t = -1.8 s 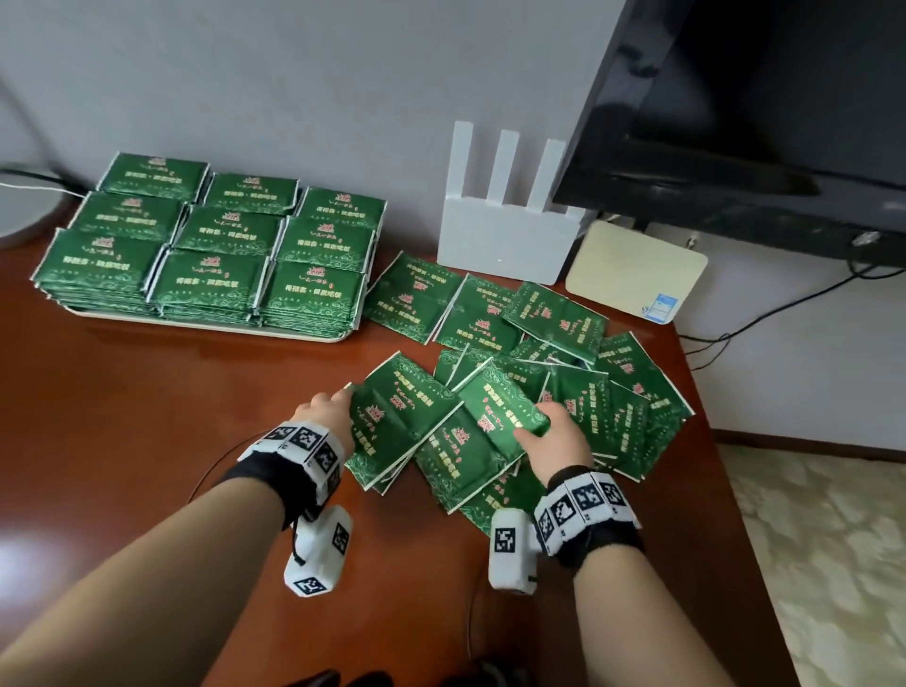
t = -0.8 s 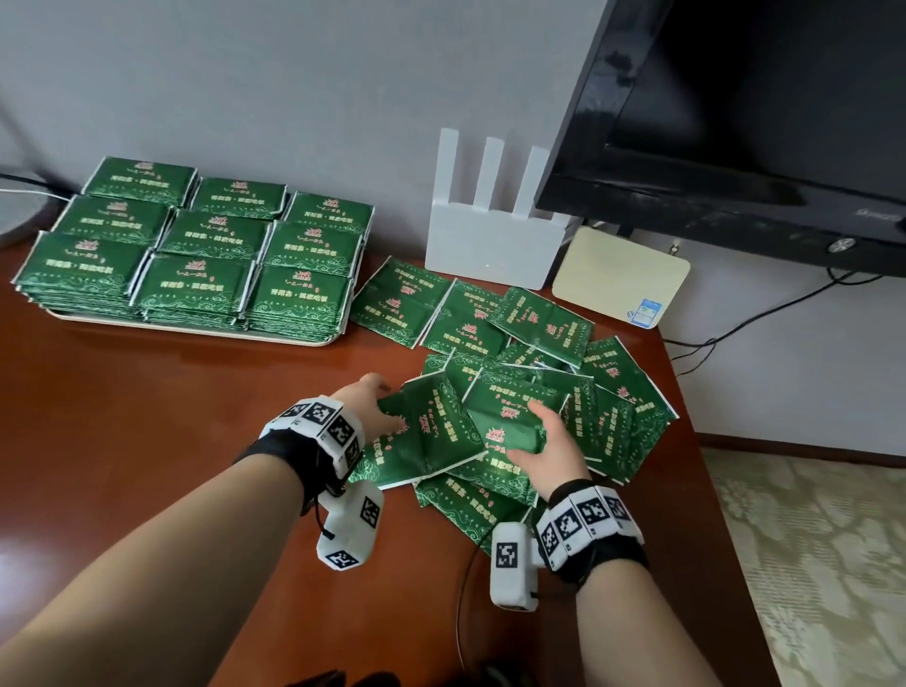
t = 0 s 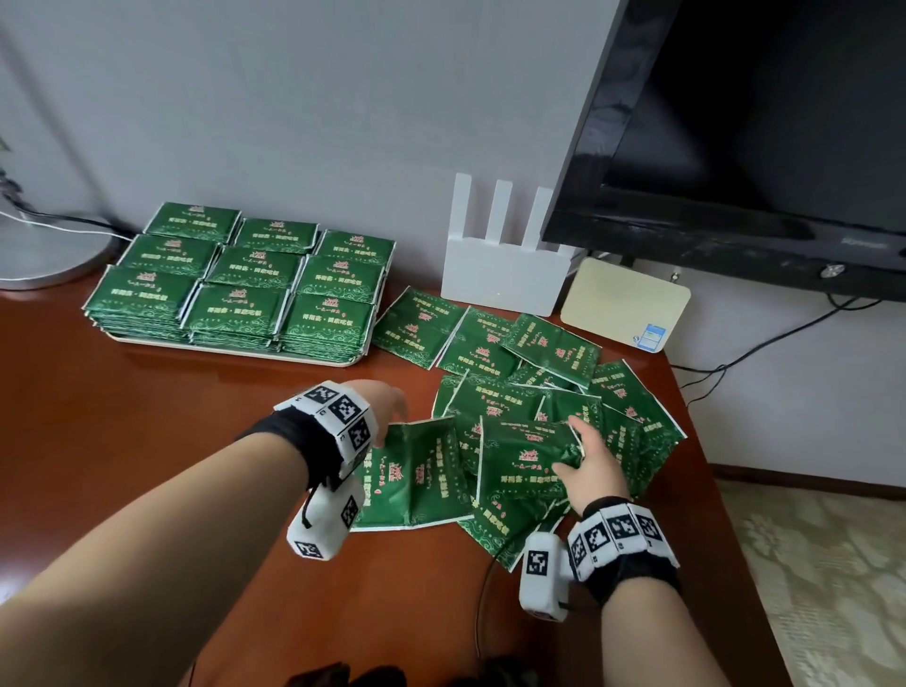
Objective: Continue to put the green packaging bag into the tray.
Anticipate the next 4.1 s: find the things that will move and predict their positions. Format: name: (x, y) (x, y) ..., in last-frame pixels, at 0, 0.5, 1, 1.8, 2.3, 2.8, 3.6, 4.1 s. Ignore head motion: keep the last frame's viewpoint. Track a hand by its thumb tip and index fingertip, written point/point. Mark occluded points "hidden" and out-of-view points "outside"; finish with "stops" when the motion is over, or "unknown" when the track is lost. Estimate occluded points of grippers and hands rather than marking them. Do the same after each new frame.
green packaging bag: (413, 475) (422, 441) (421, 451) (401, 417) (352, 364) (158, 224) (185, 212) (188, 216)
green packaging bag: (527, 453) (530, 416) (511, 431) (498, 421) (485, 359) (323, 255) (273, 225) (270, 228)
left hand: (378, 439)/(405, 413) (392, 418)/(404, 367) (381, 432)/(383, 420) (361, 429)/(362, 409) (311, 373)/(314, 363) (129, 237)/(124, 246) (153, 214)/(152, 217) (156, 217)/(153, 212)
right hand: (558, 463)/(569, 416) (560, 428)/(569, 417) (541, 449)/(547, 425) (517, 439)/(527, 428) (498, 387)/(523, 374) (342, 264)/(366, 266) (293, 220)/(308, 228) (293, 227)/(307, 233)

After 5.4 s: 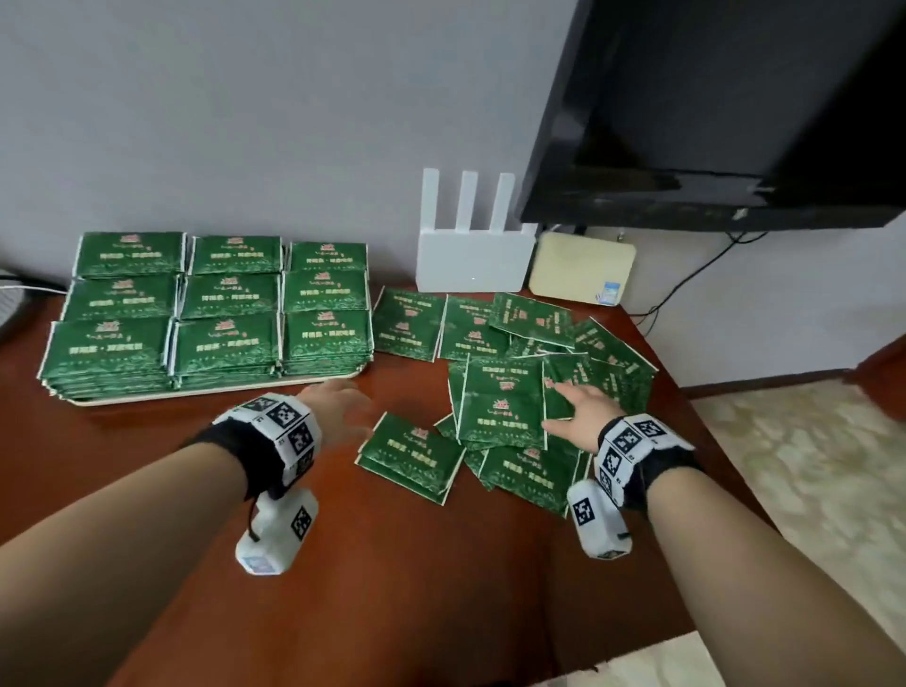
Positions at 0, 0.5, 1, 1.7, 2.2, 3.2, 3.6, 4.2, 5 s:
green packaging bag: (412, 455) (418, 456) (433, 467) (405, 423) (394, 444) (376, 445) (336, 403) (114, 275) (125, 297)
green packaging bag: (503, 401) (508, 399) (523, 414) (530, 403) (499, 414) (477, 408) (464, 353) (343, 265) (329, 250)
left hand: (377, 424)/(376, 395) (404, 475)/(367, 428) (422, 463)/(375, 438) (378, 445)/(365, 407) (369, 466)/(361, 450) (356, 480)/(340, 463) (305, 421)/(295, 408) (57, 289)/(63, 293) (66, 294)/(72, 298)
right hand: (541, 422)/(555, 381) (524, 426)/(544, 388) (550, 437)/(555, 384) (549, 400)/(549, 389) (542, 414)/(537, 416) (499, 423)/(505, 421) (486, 375)/(491, 376) (372, 274)/(378, 274) (356, 245)/(368, 249)

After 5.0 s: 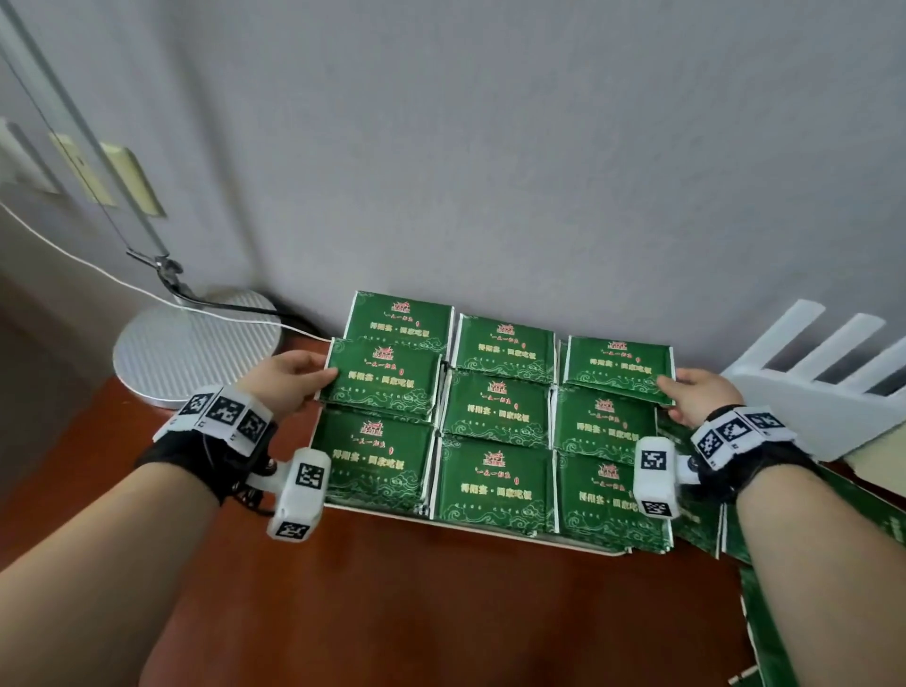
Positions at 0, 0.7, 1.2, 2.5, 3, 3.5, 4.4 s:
left hand: (337, 370)/(340, 373) (338, 376)/(332, 367) (399, 398)/(360, 336) outside outside outside outside/(679, 678)
right hand: (658, 374)/(661, 372) (654, 383)/(650, 374) (784, 451)/(809, 410) outside outside outside outside

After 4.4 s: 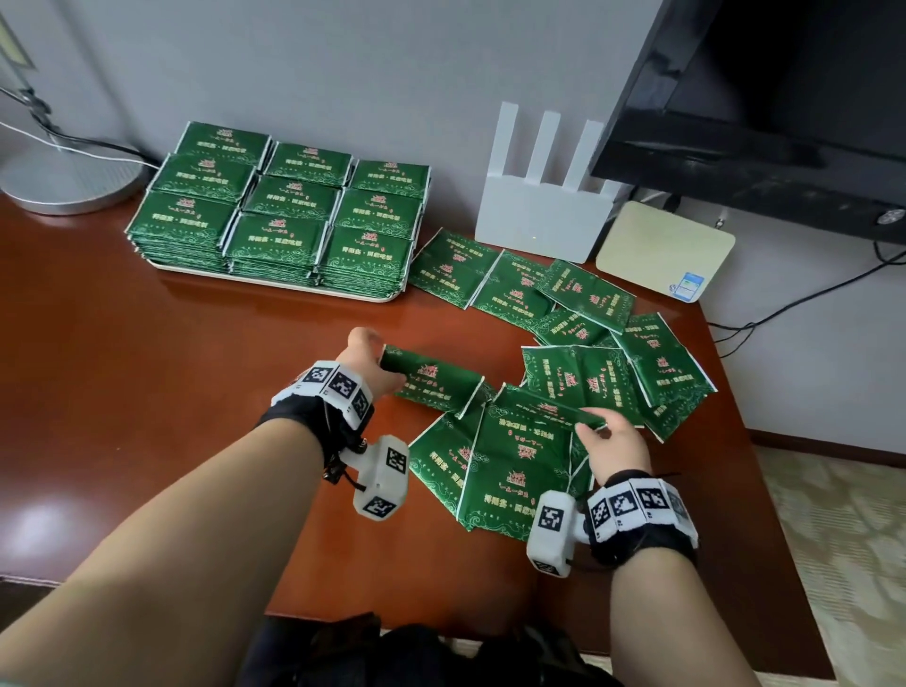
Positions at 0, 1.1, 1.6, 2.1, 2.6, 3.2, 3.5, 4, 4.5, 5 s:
green packaging bag: (432, 380) (467, 361) (363, 299) (252, 190) (291, 197) stops
green packaging bag: (545, 411) (496, 315) (376, 245) (373, 199) (381, 204) stops
green packaging bag: (443, 456) (443, 456) (443, 456) (443, 456) (443, 456) (443, 456) (443, 456) (443, 456) (462, 440) (453, 448)
left hand: (397, 382)/(380, 337) (431, 323)/(434, 342) (304, 292)/(312, 295) (196, 185)/(199, 195) (245, 179)/(245, 182) (249, 183)/(248, 186) (258, 170)/(251, 149) (417, 291)/(427, 290) (453, 439)/(457, 383) (428, 446)/(421, 419)
right hand: (579, 421)/(579, 408) (506, 340)/(508, 343) (393, 268)/(403, 293) (402, 213)/(400, 196) (405, 209)/(404, 199) (403, 212)/(401, 203) (431, 205)/(433, 193) (572, 333)/(580, 310) (526, 477)/(569, 415) (548, 482)/(581, 447)

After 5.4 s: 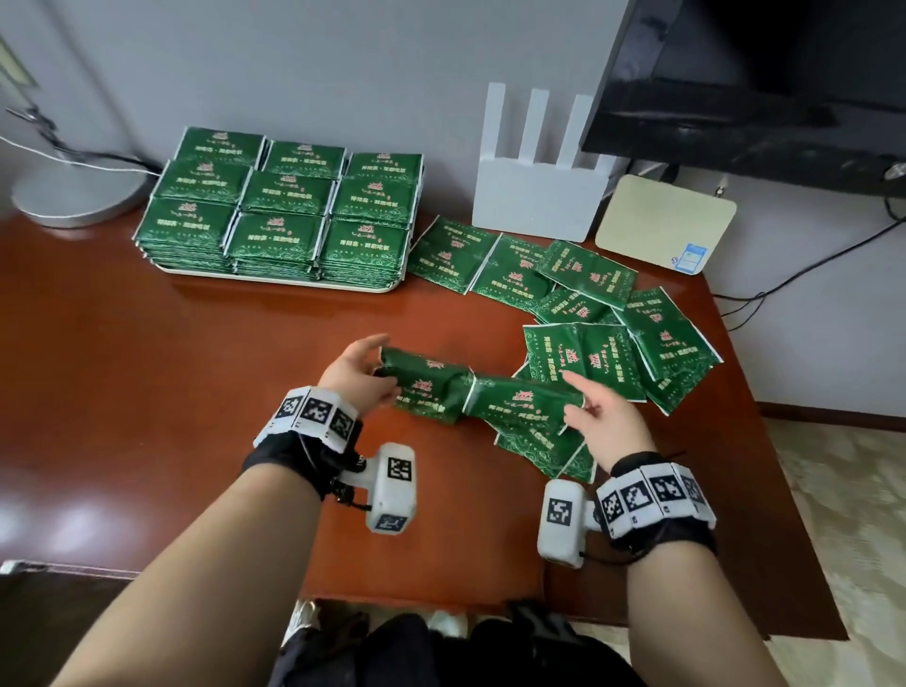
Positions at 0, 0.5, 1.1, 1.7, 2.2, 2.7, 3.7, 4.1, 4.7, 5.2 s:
green packaging bag: (425, 384) (409, 363) (460, 365) (464, 340) (360, 373) (322, 326) (190, 224) (191, 225) (184, 215) (184, 215)
green packaging bag: (527, 407) (551, 355) (475, 323) (477, 288) (456, 364) (436, 312) (367, 241) stops
left hand: (394, 388)/(393, 341) (378, 354)/(371, 351) (430, 323)/(436, 339) (430, 346)/(433, 338) (318, 384)/(308, 367) (275, 334)/(276, 328) (138, 222)/(136, 221) (136, 232)/(132, 231) (175, 200)/(162, 172) (427, 331)/(433, 308)
right hand: (568, 406)/(560, 369) (600, 355)/(593, 343) (507, 336)/(509, 343) (513, 311)/(513, 315) (485, 373)/(488, 343) (453, 331)/(455, 331) (391, 240)/(411, 238) (395, 247)/(417, 241) (439, 264)/(463, 251) (541, 417)/(559, 380)

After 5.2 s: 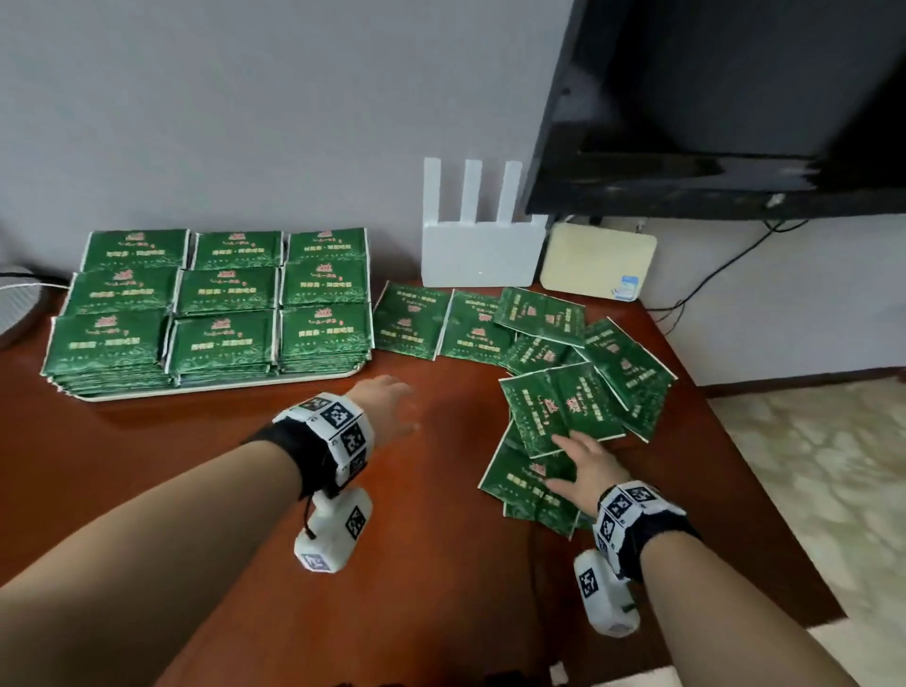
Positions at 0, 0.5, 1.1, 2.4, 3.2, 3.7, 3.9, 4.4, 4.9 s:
green packaging bag: (529, 479) (529, 479) (562, 482) (518, 468) (421, 464) (421, 434) (417, 424) (321, 330) outside
green packaging bag: (562, 407) (562, 407) (511, 391) (531, 389) (496, 390) (499, 402) (497, 394) (449, 296) (298, 236)
left hand: (421, 420)/(418, 391) (518, 501)/(493, 467) (521, 507)/(477, 459) (457, 468)/(430, 456) (351, 445)/(351, 437) (367, 461)/(355, 446) (358, 458)/(346, 443) (284, 353)/(275, 343) (37, 280)/(46, 279)
right hand: (545, 477)/(550, 433) (584, 453)/(620, 468) (533, 443)/(550, 413) (551, 411)/(556, 377) (527, 383)/(527, 369) (533, 406)/(526, 388) (528, 399)/(531, 389) (481, 296)/(478, 300) (323, 241)/(323, 236)

